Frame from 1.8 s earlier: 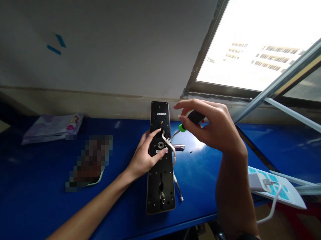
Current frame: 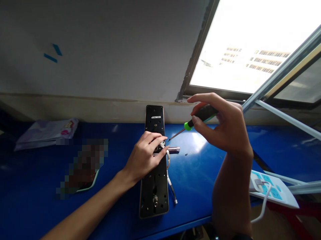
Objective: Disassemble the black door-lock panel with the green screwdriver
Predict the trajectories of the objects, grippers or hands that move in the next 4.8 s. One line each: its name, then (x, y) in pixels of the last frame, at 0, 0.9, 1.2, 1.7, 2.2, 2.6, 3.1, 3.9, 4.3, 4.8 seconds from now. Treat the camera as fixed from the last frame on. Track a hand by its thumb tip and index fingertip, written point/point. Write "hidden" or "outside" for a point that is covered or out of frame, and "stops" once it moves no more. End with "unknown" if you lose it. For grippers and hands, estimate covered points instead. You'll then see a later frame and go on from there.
green and black screwdriver: (192, 123) (226, 129) (216, 128) (171, 129) (152, 132) (151, 134) (152, 134) (150, 135) (150, 136) (155, 135)
small black screw: (167, 142) (189, 152) (185, 153) (185, 153) (185, 153) hidden hidden hidden hidden hidden
left hand: (167, 146)/(169, 139) (185, 150)/(190, 154) (181, 148)/(184, 145) (147, 155)/(143, 136) (141, 157)/(131, 138) (149, 154)/(148, 136) (150, 157)/(147, 138) stops
right hand: (195, 119)/(186, 105) (227, 124)/(217, 112) (217, 124)/(207, 110) (166, 126)/(162, 108) (145, 133)/(144, 119) (143, 132)/(141, 123) (138, 123)/(146, 123) (150, 134)/(131, 116) (152, 136)/(129, 118) (154, 132)/(139, 120)

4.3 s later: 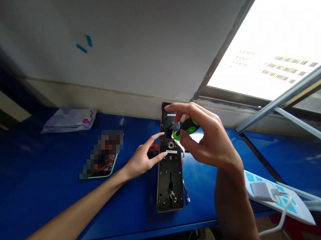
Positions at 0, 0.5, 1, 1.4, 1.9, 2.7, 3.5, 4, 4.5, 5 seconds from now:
green and black screwdriver: (182, 131) (185, 130) stops
left hand: (167, 153)/(164, 134) (166, 153)/(164, 134) (166, 153)/(164, 135) (164, 152)/(156, 128) (160, 153)/(150, 127) (163, 153)/(163, 135) (162, 153)/(164, 138) stops
right hand: (182, 131)/(164, 111) (184, 128)/(171, 114) (186, 127)/(174, 109) (188, 127)/(173, 108) (180, 125)/(173, 117) (187, 126)/(175, 116) (178, 129)/(174, 113) (181, 130)/(173, 113) (183, 130)/(173, 114) (187, 131)/(172, 113)

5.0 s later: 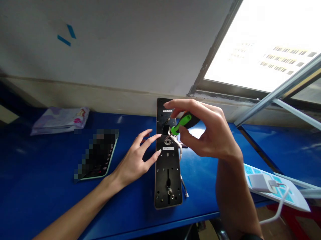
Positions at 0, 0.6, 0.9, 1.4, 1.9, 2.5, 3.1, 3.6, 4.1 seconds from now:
green and black screwdriver: (179, 126) (178, 126) (178, 127) (179, 126) (180, 128) (223, 124) (237, 123) (242, 125) (232, 126)
small black screw: hidden hidden hidden hidden (155, 146) hidden hidden hidden (196, 149)
right hand: (180, 127)/(163, 109) (170, 127)/(166, 111) (180, 127)/(164, 110) (184, 127)/(166, 111) (184, 127)/(175, 105) (224, 121)/(214, 105) (239, 120)/(227, 107) (244, 122)/(234, 109) (232, 124)/(225, 110)

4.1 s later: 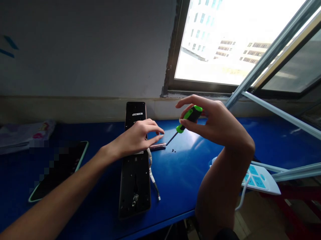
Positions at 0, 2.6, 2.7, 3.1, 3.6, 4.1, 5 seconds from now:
green and black screwdriver: (183, 125) (139, 129) (141, 129) (138, 137) (135, 141) (137, 139) (144, 140)
black door-lock panel: (135, 159) (135, 159) (135, 159) (135, 159) (136, 160) (136, 159) (138, 151)
left hand: (164, 139)/(166, 136) (140, 151)/(143, 152) (142, 152)/(145, 153) (142, 162)/(144, 144) (142, 168)/(145, 148) (142, 164)/(144, 155) (143, 154)/(145, 145)

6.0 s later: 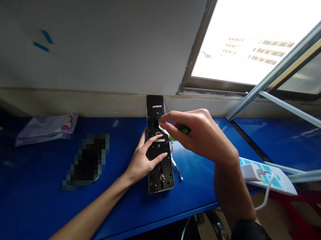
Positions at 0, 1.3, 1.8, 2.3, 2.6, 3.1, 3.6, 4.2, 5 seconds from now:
right hand: (164, 127)/(160, 126) (171, 126)/(163, 121) (169, 127)/(159, 118) (172, 130)/(160, 121) (168, 130)/(164, 123) (173, 133)/(161, 118) (180, 134)/(160, 120) (179, 129)/(162, 118) (176, 129)/(162, 121)

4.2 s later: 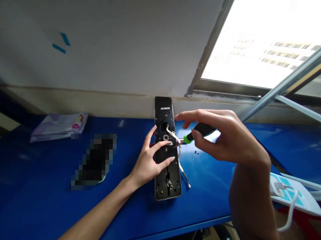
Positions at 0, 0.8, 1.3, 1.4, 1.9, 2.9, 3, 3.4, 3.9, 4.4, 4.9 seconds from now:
green and black screwdriver: (192, 137) (192, 136) (191, 136) (190, 136) (190, 135) (190, 133) (191, 132) (190, 134) (191, 133) (189, 132) (185, 136)
right hand: (193, 133)/(175, 121) (190, 133)/(174, 123) (181, 131)/(179, 127) (183, 131)/(179, 126) (184, 136)/(176, 122) (184, 136)/(175, 122) (181, 135)/(177, 125) (193, 136)/(172, 119) (184, 130)/(175, 123) (179, 134)/(176, 123) (185, 136)/(169, 121)

